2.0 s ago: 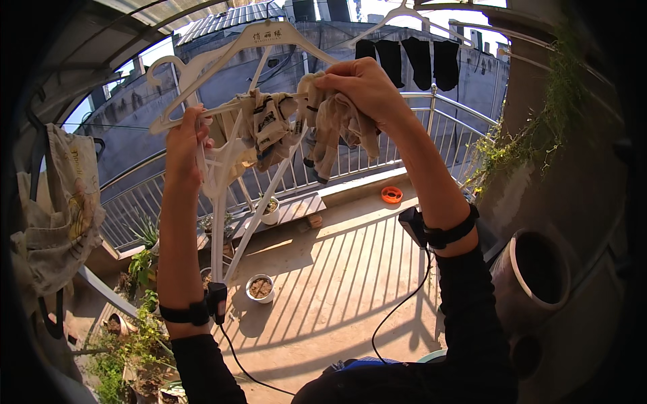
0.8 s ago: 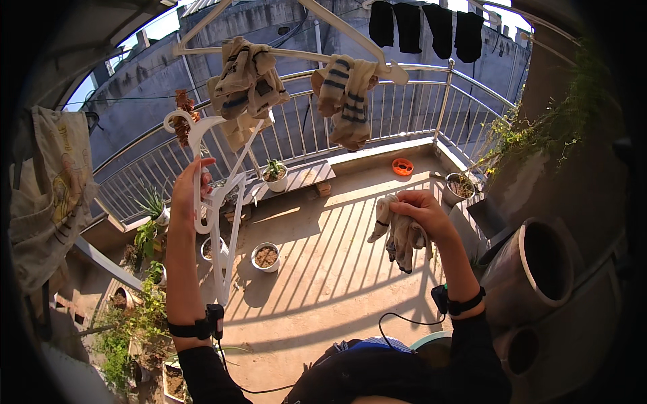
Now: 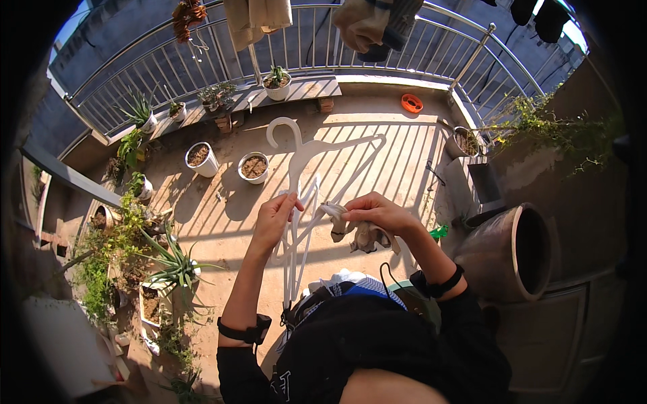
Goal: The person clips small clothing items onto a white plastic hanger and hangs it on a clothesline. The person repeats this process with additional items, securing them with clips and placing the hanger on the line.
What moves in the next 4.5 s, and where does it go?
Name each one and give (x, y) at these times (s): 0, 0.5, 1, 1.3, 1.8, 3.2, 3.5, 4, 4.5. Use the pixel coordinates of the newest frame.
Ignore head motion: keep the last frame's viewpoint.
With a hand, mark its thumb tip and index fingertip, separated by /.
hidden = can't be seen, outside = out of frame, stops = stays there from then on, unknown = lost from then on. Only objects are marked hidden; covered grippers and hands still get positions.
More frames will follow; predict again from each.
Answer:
white plastic hanger: (315, 182) (319, 189) (320, 203) (315, 204) (326, 211) (329, 209) (327, 206) (341, 206) (345, 203)
bunch of white plastic hangers: (299, 237) (305, 238) (299, 261) (299, 259) (303, 258) (302, 259) (301, 262) (304, 257) (306, 258)
bundle of small beige socks: (364, 232) (357, 248) (351, 251) (352, 258) (347, 258) (355, 254) (361, 254) (368, 252) (366, 250)
beige sock with black trim: (336, 220) (333, 228) (329, 225) (324, 230) (329, 236) (331, 231) (333, 228) (339, 229) (340, 232)
left hand: (293, 194)/(300, 210) (298, 202)/(304, 215) (322, 227)/(313, 224) (317, 230)/(311, 225) (325, 239)/(321, 233) (320, 234)/(318, 237) stops
right hand: (346, 218)/(341, 223) (339, 230)/(340, 238) (334, 235)/(333, 237) (338, 240)/(332, 242) (335, 237)/(332, 238) (345, 232)/(337, 237) (346, 226)/(338, 232) (354, 222)/(342, 228) (362, 216)/(354, 225)

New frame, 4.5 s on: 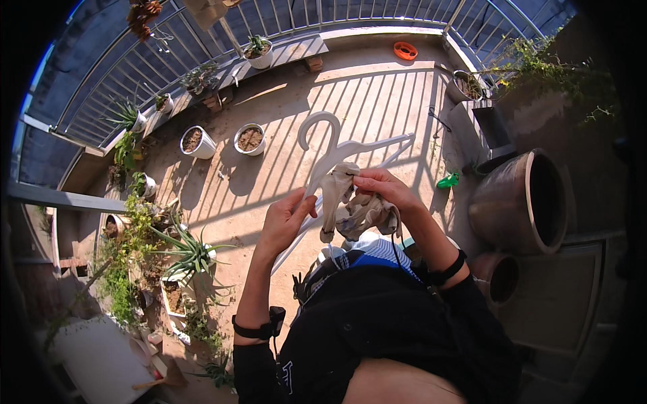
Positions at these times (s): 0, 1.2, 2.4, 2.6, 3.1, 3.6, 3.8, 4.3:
white plastic hanger: (336, 165) (326, 168) (324, 164) (322, 163) (320, 160) (321, 158) (327, 161) (313, 156)
bunch of white plastic hangers: (301, 230) (302, 232) (301, 249) (301, 248) (302, 248) (300, 250) (301, 248) (311, 250)
left hand: (313, 199)/(317, 203) (323, 213)/(314, 203) (319, 216)/(314, 205) (316, 214)/(311, 204) (318, 213)/(309, 199) (322, 208)/(305, 196) (326, 209)/(309, 196) (316, 207)/(298, 191)
right hand: (355, 177)/(348, 188) (345, 205)/(340, 212) (354, 190)/(351, 191) (358, 187)/(356, 189) (351, 192)/(350, 194) (350, 191)/(349, 195) (348, 191)/(347, 195) (347, 196)/(342, 190)

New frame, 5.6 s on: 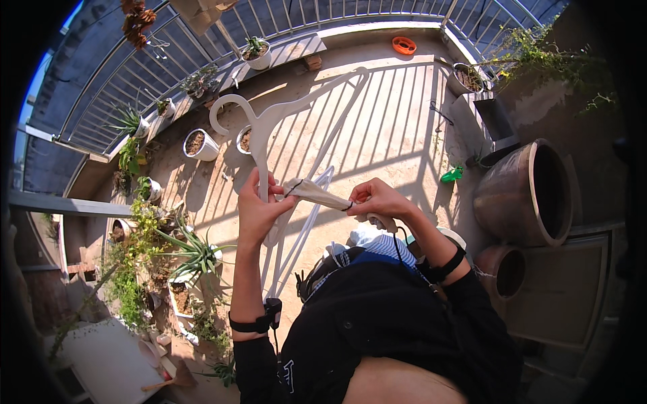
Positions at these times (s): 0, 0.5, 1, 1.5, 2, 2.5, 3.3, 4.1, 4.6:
white plastic hanger: (285, 149) (309, 152) (303, 171) (283, 151) (306, 147) (320, 157) (317, 151) (330, 162) (332, 161)
bunch of white plastic hangers: (299, 230) (294, 226) (305, 190) (287, 217) (298, 202) (300, 223) (304, 238) (316, 245) (319, 245)
bundle of small beige socks: (378, 220) (352, 214) (355, 212) (377, 202) (401, 180) (366, 195) (346, 215) (362, 219) (373, 220)
beige sock with black trim: (316, 194) (313, 198) (315, 207) (309, 192) (315, 192) (321, 199) hidden hidden hidden
beige sock with blue stripe: hidden hidden hidden hidden (380, 155) (343, 170) (325, 183) (338, 206) (343, 206)
left hand: (298, 196)/(274, 184) (313, 210)/(289, 187) (308, 216)/(290, 194) (299, 205)/(278, 186) (315, 199)/(295, 187) (322, 205)/(301, 191) (325, 200)/(312, 188) (332, 208)/(317, 197) (334, 207)/(318, 196)
right hand: (350, 214)/(350, 209) (331, 192)/(322, 186) (334, 206)/(333, 200) (362, 179)/(356, 172) (398, 154)/(378, 139) (353, 171)/(338, 156) (336, 218)/(315, 162) (371, 232)/(339, 192) (383, 232)/(352, 190)

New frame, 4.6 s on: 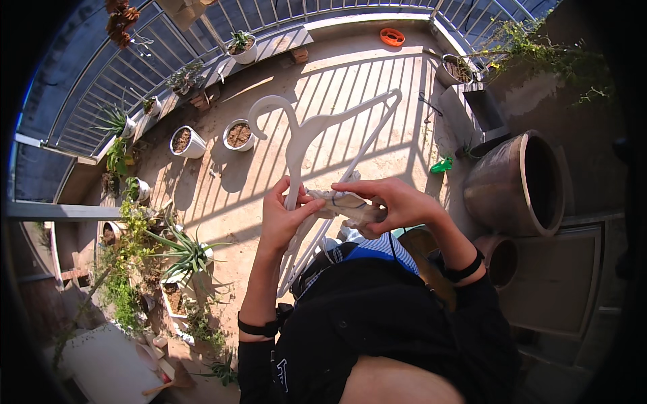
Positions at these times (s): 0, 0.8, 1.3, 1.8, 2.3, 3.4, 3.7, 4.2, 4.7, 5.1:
white plastic hanger: (318, 156) (317, 155) (297, 149) (302, 148) (306, 148) (306, 151) (307, 152) (300, 151) (307, 152) (313, 157)
bunch of white plastic hangers: (307, 242) (309, 234) (299, 228) (293, 230) (295, 228) (295, 231) (295, 232) (299, 240) (298, 237) (298, 244)
bundle of small beige socks: (362, 215) (362, 239) (379, 202) (362, 209) (356, 196) (345, 219) (346, 217) (363, 203) (357, 233) (358, 215)
beige sock with blue stripe: (332, 201) (334, 206) (316, 192) (318, 189) (322, 190) (320, 197) (319, 194) (326, 193) (321, 205) (331, 198)
left hand: (322, 203)/(305, 191) (320, 202)/(304, 189) (298, 195)/(284, 184) (306, 193)/(292, 182) (308, 192)/(295, 181) (315, 198)/(296, 182) (317, 202)/(297, 185) (308, 204)/(293, 188) (311, 210)/(295, 191) (324, 213)/(305, 191)
right hand: (373, 228)/(339, 185) (361, 238)/(342, 235) (366, 190)/(362, 198) (336, 191)/(336, 193) (346, 185)/(349, 190) (330, 199)/(325, 200) (331, 196)/(328, 198) (354, 172)/(353, 176) (336, 201)/(334, 205) (339, 199)/(335, 192)

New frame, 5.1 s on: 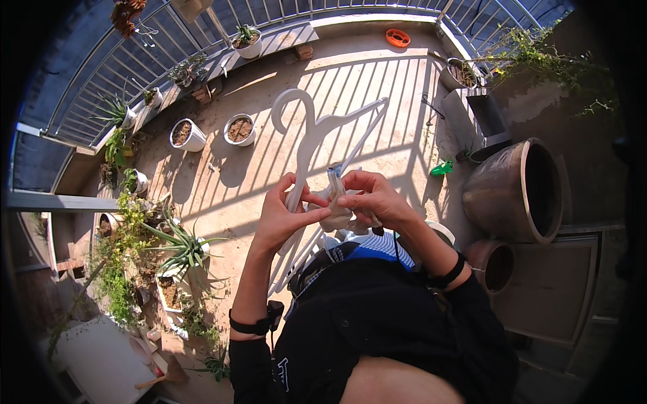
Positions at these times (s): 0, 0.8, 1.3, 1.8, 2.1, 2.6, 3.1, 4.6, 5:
white plastic hanger: (319, 157) (321, 158) (322, 153) (322, 155) (304, 153) (312, 153) (303, 152) (303, 147) (305, 152)
bunch of white plastic hangers: (301, 244) (301, 239) (302, 236) (302, 241) (298, 228) (301, 233) (302, 228) (307, 229) (290, 231)
bundle of small beige socks: (362, 217) (361, 217) (359, 210) (355, 220) (369, 213) (359, 229) (356, 222) (349, 211) (385, 204)
beige sock with blue stripe: (336, 199) (334, 193) (335, 188) (331, 202) (339, 201) (334, 212) (328, 202) (323, 192) (344, 181)
left hand: (328, 214)/(310, 191) (327, 209)/(312, 190) (330, 205)/(315, 185) (328, 205)/(312, 188) (315, 204)/(297, 192) (316, 210)/(299, 194) (315, 198)/(298, 189) (309, 195)/(293, 185) (302, 187)/(291, 185)
right hand: (343, 200)/(340, 193) (343, 204)/(347, 199) (341, 214)/(345, 208) (340, 218)/(343, 210) (360, 205)/(364, 198) (340, 201)/(339, 204) (340, 208)/(343, 206) (338, 207)/(335, 197) (366, 169)/(359, 178)

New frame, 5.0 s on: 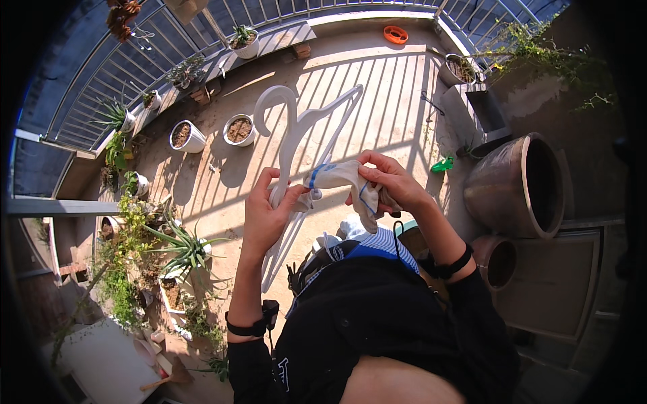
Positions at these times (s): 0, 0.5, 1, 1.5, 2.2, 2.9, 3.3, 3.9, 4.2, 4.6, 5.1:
white plastic hanger: (302, 151) (323, 162) (326, 161) (328, 160) (332, 156) (328, 151) (359, 133) (352, 114) (349, 110) (349, 107) (356, 95)
bunch of white plastic hangers: (289, 230) (295, 231) (295, 237) (301, 239) (303, 241) (268, 221) (238, 172) hidden hidden hidden hidden
bundle of small beige socks: (384, 202) (370, 200) (376, 203) (381, 190) (379, 209) (418, 140) (445, 141) (436, 129) (430, 121) (434, 120) (441, 125)
beige sock with black trim: (303, 201) (317, 205) (323, 209) (321, 209) (333, 208) (314, 187) (333, 178) (336, 159) (333, 142) (334, 140) (331, 130)
beige sock with blue stripe: (342, 180) (346, 184) (339, 184) (343, 188) (348, 189) (342, 169) (366, 166) (363, 146) (360, 132) (363, 131) (363, 125)
left hand: (300, 186)/(289, 185) (313, 197)/(312, 197) (313, 199)/(314, 199) (308, 191)/(310, 195) (325, 195)/(320, 195) (265, 155)/(291, 160) (228, 147)/(234, 140) unknown
right hand: (364, 167)/(357, 176) (346, 156)/(342, 162) (345, 178)/(332, 159) (358, 188)/(366, 161) (357, 191)/(360, 186) (408, 118)/(406, 114) (433, 117)/(433, 114) (419, 104)/(420, 100) (415, 98)/(415, 92) (417, 95)/(417, 91) (429, 97)/(427, 94)

